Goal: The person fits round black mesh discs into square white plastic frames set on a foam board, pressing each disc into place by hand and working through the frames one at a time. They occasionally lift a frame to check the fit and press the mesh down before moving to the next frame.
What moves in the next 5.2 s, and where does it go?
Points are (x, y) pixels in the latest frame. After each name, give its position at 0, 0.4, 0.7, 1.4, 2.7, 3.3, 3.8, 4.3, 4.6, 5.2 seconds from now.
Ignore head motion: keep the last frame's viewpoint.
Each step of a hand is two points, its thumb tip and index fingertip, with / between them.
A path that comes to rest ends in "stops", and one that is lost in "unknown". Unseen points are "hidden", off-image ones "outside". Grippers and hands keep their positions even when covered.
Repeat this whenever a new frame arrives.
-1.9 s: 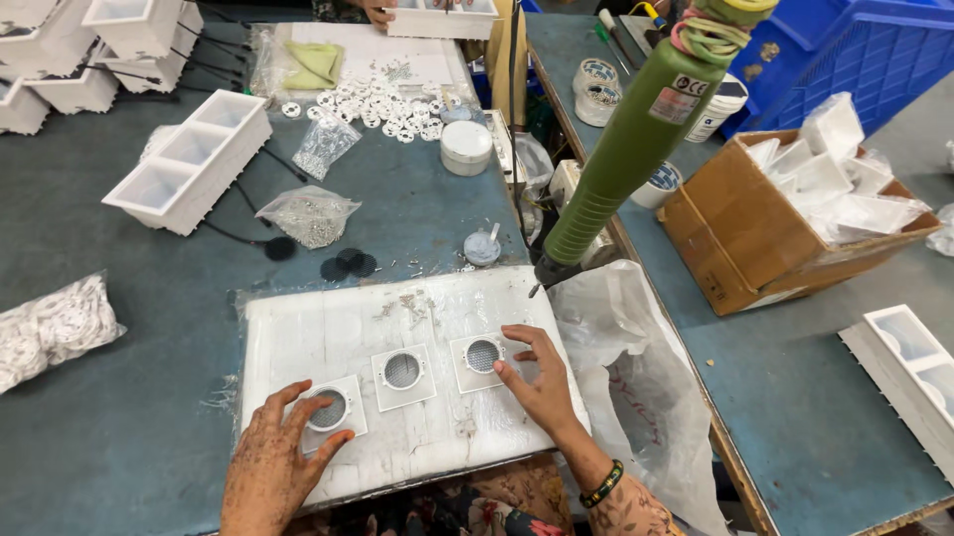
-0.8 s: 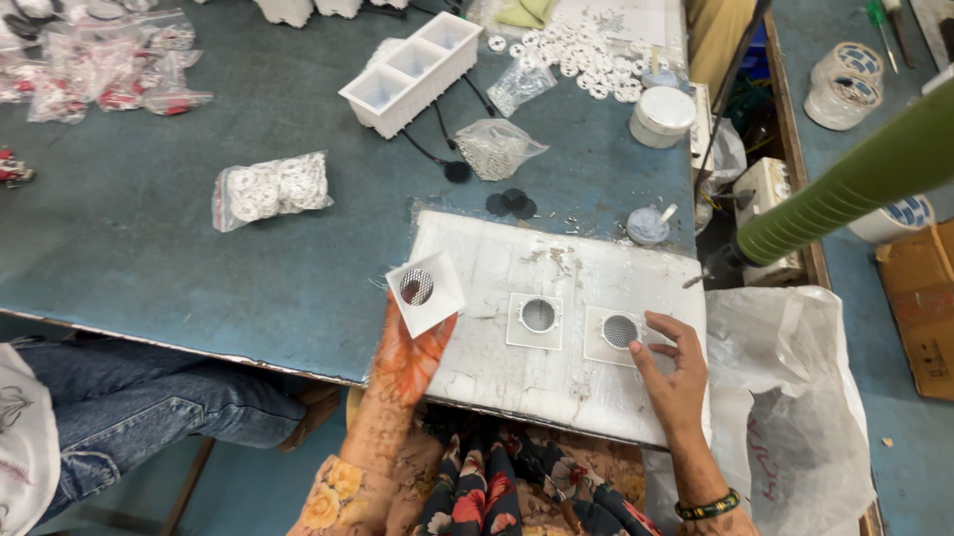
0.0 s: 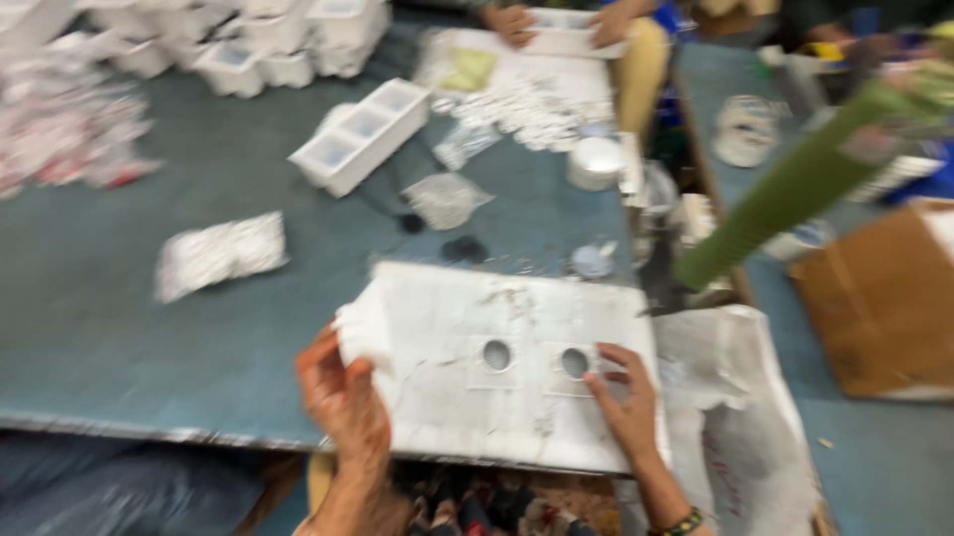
square white plastic frame: (362, 328) (418, 293) (427, 283) (450, 286) (427, 342) (433, 338) (435, 339) (437, 345) (434, 349) (427, 346)
round black mesh disc: hidden hidden hidden (421, 297) (419, 338) (427, 332) (431, 332) (432, 339) (430, 342) (424, 340)
left hand: (359, 365)/(336, 336) (417, 340)/(376, 310) (425, 331)/(384, 305) (452, 337)/(411, 303) (435, 365)/(419, 340) (443, 353)/(426, 331) (449, 352)/(425, 311) (452, 365)/(433, 332) (446, 370)/(426, 333) (438, 382)/(415, 345)
right hand: (587, 373)/(600, 346) (579, 374)/(592, 347) (578, 374)/(589, 348) (579, 375)/(590, 349) (587, 378)/(598, 352) (604, 364)/(611, 347) (610, 355)/(611, 340) (624, 365)/(623, 357) (605, 367)/(609, 354) (566, 405)/(590, 359)

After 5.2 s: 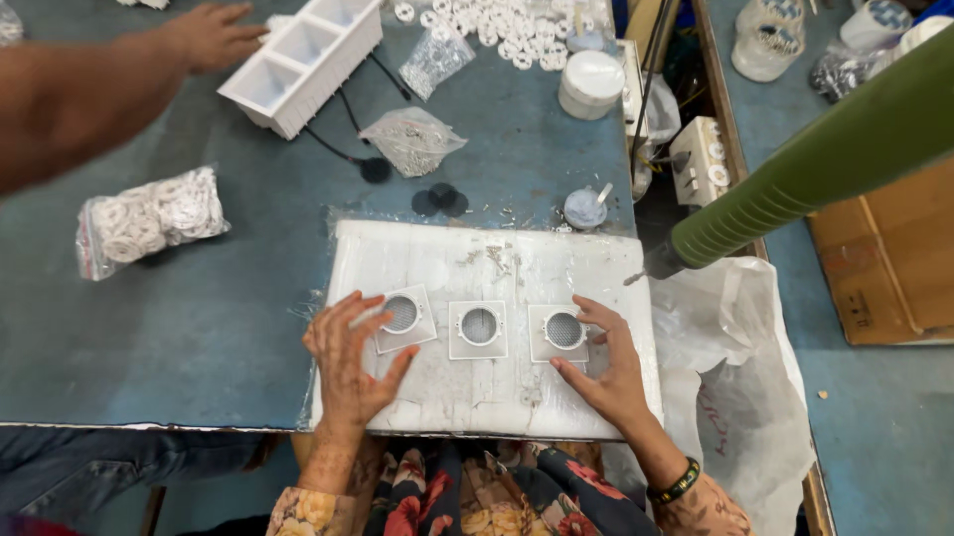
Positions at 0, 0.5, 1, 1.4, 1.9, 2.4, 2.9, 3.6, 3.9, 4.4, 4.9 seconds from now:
square white plastic frame: (404, 317) (404, 317) (404, 317) (404, 317) (404, 317) (404, 317) (404, 317) (404, 317) (404, 317) (367, 301) (379, 309)
round black mesh disc: (398, 313) (398, 313) (398, 313) (398, 313) (398, 313) (398, 313) (398, 313) (398, 313) (400, 311) (357, 290) (373, 302)
left hand: (419, 347)/(390, 312) (555, 390)/(549, 351) (551, 392)/(549, 359) (548, 391)/(544, 357) (542, 383)/(538, 353) (541, 374)/(542, 347) (541, 370)/(540, 342) (414, 344)/(392, 312) (419, 337)/(405, 312) (340, 306)/(373, 289) (354, 322)/(384, 299)
right hand: (556, 361)/(582, 315) (549, 363)/(575, 309) (551, 361)/(568, 313) (550, 365)/(568, 314) (550, 365)/(565, 328) (552, 364)/(568, 344) (552, 364)/(567, 352) (567, 357)/(587, 321) (570, 354)/(590, 319) (572, 347)/(588, 314) (573, 347)/(587, 315)

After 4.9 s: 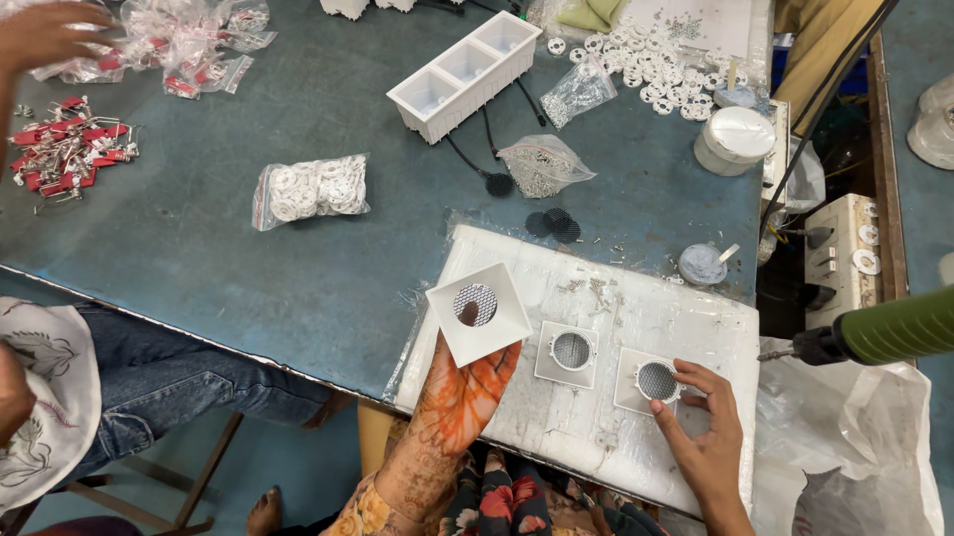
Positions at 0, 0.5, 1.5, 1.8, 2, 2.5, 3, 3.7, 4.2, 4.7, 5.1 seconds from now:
square white plastic frame: (479, 313) (487, 312) (520, 255) (531, 289) (546, 335) (482, 360) stops
round black mesh disc: (475, 305) (480, 304) (508, 250) (525, 276) (511, 301) (480, 356) stops
left hand: (448, 319)/(478, 306) (451, 316)/(484, 302) (474, 267)/(495, 249) (485, 288)/(513, 275) (500, 330)/(511, 309) (479, 384)/(478, 353) (480, 386)/(469, 358) (477, 387)/(492, 350) (474, 375)/(481, 355) (465, 335)/(467, 324) (473, 344)/(469, 335)
right hand: (654, 404)/(677, 374) (653, 402)/(677, 375) (645, 399)/(667, 374) (648, 400)/(671, 377) (661, 424)/(677, 414) (559, 454)/(565, 439) (564, 448)/(566, 429) (539, 439)/(541, 417) stops

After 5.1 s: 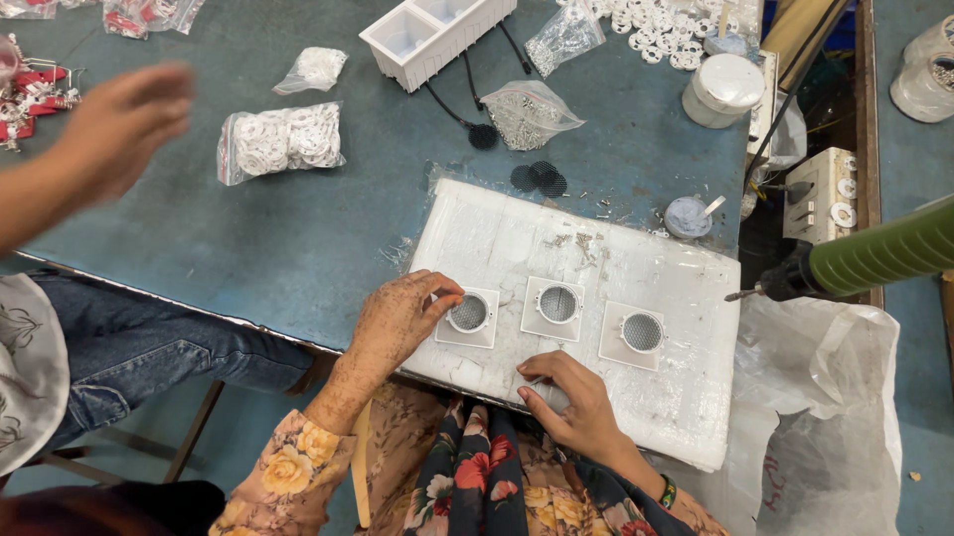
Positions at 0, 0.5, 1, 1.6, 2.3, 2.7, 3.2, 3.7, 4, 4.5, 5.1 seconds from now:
round black mesh disc: (468, 311) (468, 311) (468, 311) (468, 311) (468, 311) (468, 311) (468, 311) (468, 311) (469, 313) (474, 306) (527, 368)
left hand: (458, 302)/(454, 293) (460, 303)/(456, 296) (463, 304)/(459, 298) (468, 308)/(464, 300) (477, 331)/(481, 320) (479, 329)/(478, 314) (477, 358)/(474, 334) (479, 354)/(471, 317) (485, 355)/(465, 306) (473, 310)/(465, 299) (521, 367)/(519, 353)
right hand: (524, 392)/(527, 371) (525, 390)/(527, 371) (529, 388)/(530, 368) (529, 387)/(530, 367) (530, 384)/(530, 364) (530, 384)/(532, 366) (533, 384)/(532, 366) (532, 385)/(531, 365) (531, 384)/(531, 364) (532, 383)/(532, 365) (554, 360)/(546, 353)

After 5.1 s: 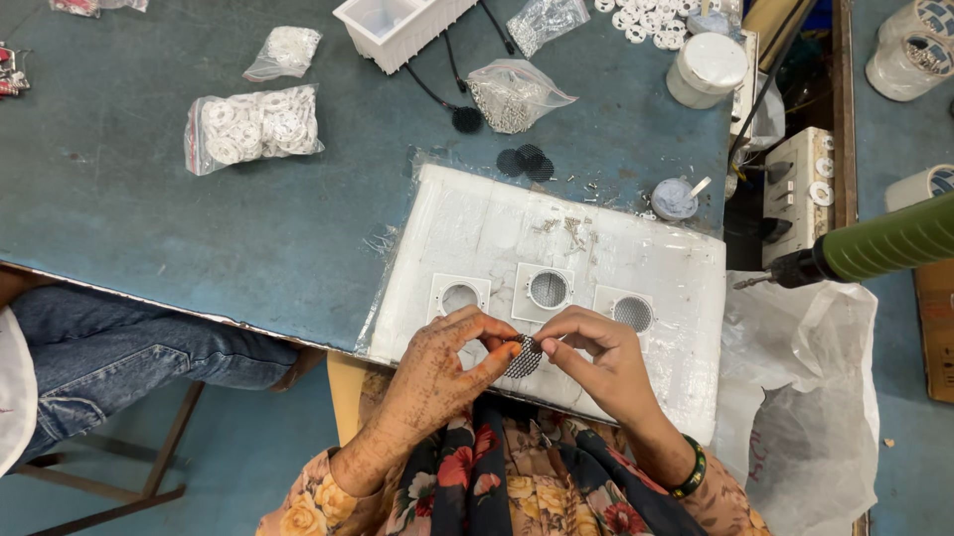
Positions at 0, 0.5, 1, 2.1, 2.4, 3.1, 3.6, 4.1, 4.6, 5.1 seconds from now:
round black mesh disc: (520, 356) (523, 367) (521, 365) (529, 369) stops
left hand: (512, 355)/(510, 340) (523, 363)/(524, 347) (529, 377)/(530, 334) (526, 379)/(532, 349) (528, 380)/(531, 348) (529, 382)/(533, 354) stops
right hand: (545, 345)/(537, 339) (545, 358)/(545, 358) (545, 363)/(543, 364) (549, 378)/(548, 374) stops

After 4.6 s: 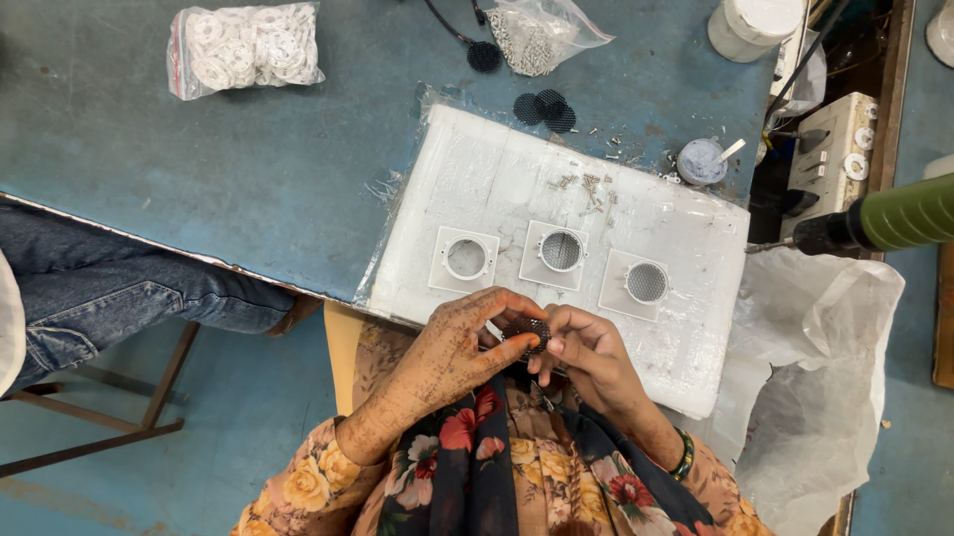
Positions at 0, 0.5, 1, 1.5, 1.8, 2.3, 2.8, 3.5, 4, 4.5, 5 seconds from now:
round black mesh disc: (532, 333) (532, 337) (534, 338) (531, 338) (533, 337) (529, 339) (531, 343) (531, 344) (533, 343) (530, 339) (467, 256)
left hand: (533, 345)/(537, 315) (537, 349)/(541, 321) (539, 352)/(544, 328) (536, 349)/(540, 326) (531, 341)/(539, 312) (520, 339)/(523, 319) (523, 342)/(524, 325) (525, 342)/(524, 327) (525, 342)/(524, 326) (521, 338)/(520, 324) (433, 280)/(445, 262)
right hand: (553, 340)/(550, 340) (553, 344)/(551, 344) (555, 351)/(542, 339) (555, 350)/(550, 347) (559, 345)/(546, 344) (548, 344)/(543, 347) (553, 350)/(549, 355) (553, 351)/(548, 354) (563, 344)/(547, 345) (564, 343)/(546, 345) (538, 344)/(527, 334)

